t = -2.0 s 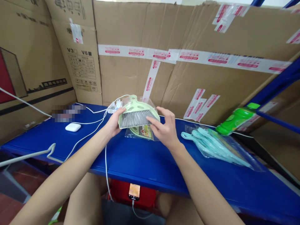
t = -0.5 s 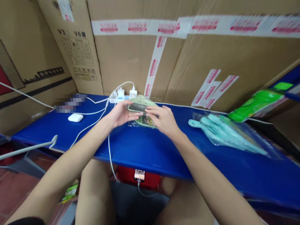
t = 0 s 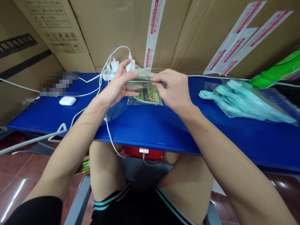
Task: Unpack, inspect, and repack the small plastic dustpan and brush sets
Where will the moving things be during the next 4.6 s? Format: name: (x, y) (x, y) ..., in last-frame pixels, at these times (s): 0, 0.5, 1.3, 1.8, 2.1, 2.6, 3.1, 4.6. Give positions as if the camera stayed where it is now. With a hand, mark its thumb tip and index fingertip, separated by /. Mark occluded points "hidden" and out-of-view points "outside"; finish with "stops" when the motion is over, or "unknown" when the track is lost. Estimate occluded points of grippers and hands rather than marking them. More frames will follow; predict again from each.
green dustpan and brush set in clear bag: (146, 76) (147, 73) (146, 83) (147, 84) (147, 83) (147, 83) (147, 81) (152, 84)
left hand: (138, 73)/(133, 61) (140, 76)/(138, 70) (135, 74)/(132, 73) (138, 76)/(135, 73) (135, 78)/(134, 73) (134, 77)/(134, 73) (138, 82)/(137, 75) (149, 98)/(147, 96)
right hand: (152, 85)/(147, 84) (159, 75)/(155, 77) (144, 89)/(145, 87) (143, 91)/(145, 86) (144, 89)/(144, 85) (143, 91)/(144, 86) (147, 89)/(143, 82) (147, 98)/(147, 93)

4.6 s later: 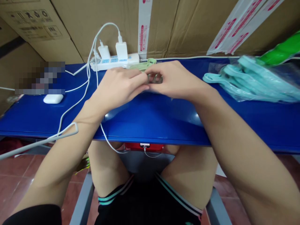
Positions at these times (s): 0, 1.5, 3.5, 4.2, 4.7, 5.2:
green dustpan and brush set in clear bag: (148, 69) (149, 75) (145, 44) (131, 43) (138, 44) (132, 39)
left hand: (144, 86)/(142, 85) (138, 68)/(127, 78) (110, 39)/(121, 32) (132, 55)/(134, 59) (109, 42)/(114, 52) (109, 47)/(112, 51)
right hand: (143, 87)/(143, 82) (163, 88)/(171, 90) (158, 65)/(158, 60) (145, 65)/(147, 60) (155, 60)/(157, 55) (153, 38)/(138, 61)

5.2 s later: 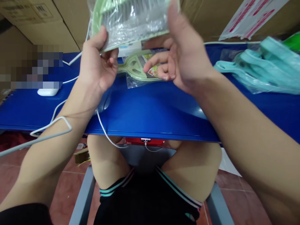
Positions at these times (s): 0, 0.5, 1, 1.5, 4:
green dustpan and brush set in clear bag: (133, 14) (164, 16) (159, 12) outside (252, 55)
left hand: (105, 26)/(108, 32) (128, 24)/(134, 37) (123, 20)/(131, 33) outside/(121, 11) (217, 42)/(186, 29)
right hand: (159, 8)/(140, 44) (162, 21)/(160, 41) (182, 2)/(166, 34) outside/(170, 10) outside/(278, 38)

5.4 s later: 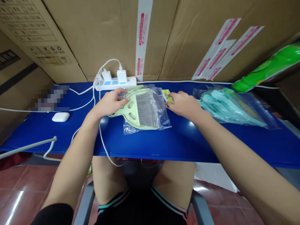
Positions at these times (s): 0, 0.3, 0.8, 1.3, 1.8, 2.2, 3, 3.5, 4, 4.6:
green dustpan and brush set in clear bag: (140, 109) (140, 113) (143, 119) (142, 120) stops
yellow-green paper label card: (172, 102) (182, 119) (222, 161) (209, 112) (173, 112) (171, 109) (164, 111) (160, 109) (161, 106) (163, 108)
left hand: (129, 100)/(128, 95) (131, 95)/(128, 88) (148, 112)/(151, 113) (147, 116)/(156, 113) (152, 114)/(153, 114) (150, 113)/(150, 115) (152, 111)/(151, 114) stops

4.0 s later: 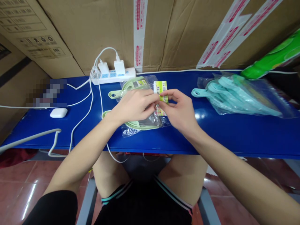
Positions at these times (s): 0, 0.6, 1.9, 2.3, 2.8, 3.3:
yellow-green paper label card: (161, 97) (163, 99) (150, 114) (149, 114) (145, 108) (145, 108)
left hand: (151, 104)/(152, 106) (151, 103)/(152, 105) (149, 103)/(151, 105) (150, 102)/(151, 105) (131, 90)/(130, 90) (132, 92)/(127, 91)
right hand: (156, 103)/(156, 97) (155, 97)/(157, 96) (154, 106)/(149, 105) (153, 106)/(149, 108) (155, 98)/(155, 102) (144, 108)/(148, 105)

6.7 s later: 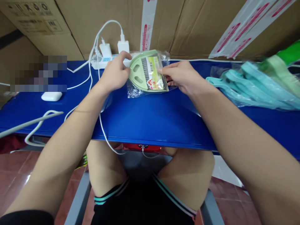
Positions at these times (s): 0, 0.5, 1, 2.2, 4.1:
green dustpan and brush set: (146, 72) (148, 67) (152, 53) (149, 55) hidden
clear plastic bag: (150, 74) (153, 68) (157, 53) (151, 52) (142, 81)
left hand: (125, 72)/(131, 63) (135, 65)/(131, 56) (130, 53)/(118, 40) (125, 54)/(110, 38) (123, 71)/(127, 64)
right hand: (155, 72)/(157, 73) (158, 69)/(155, 68) (163, 55)/(164, 55) (164, 52)/(166, 53) unknown

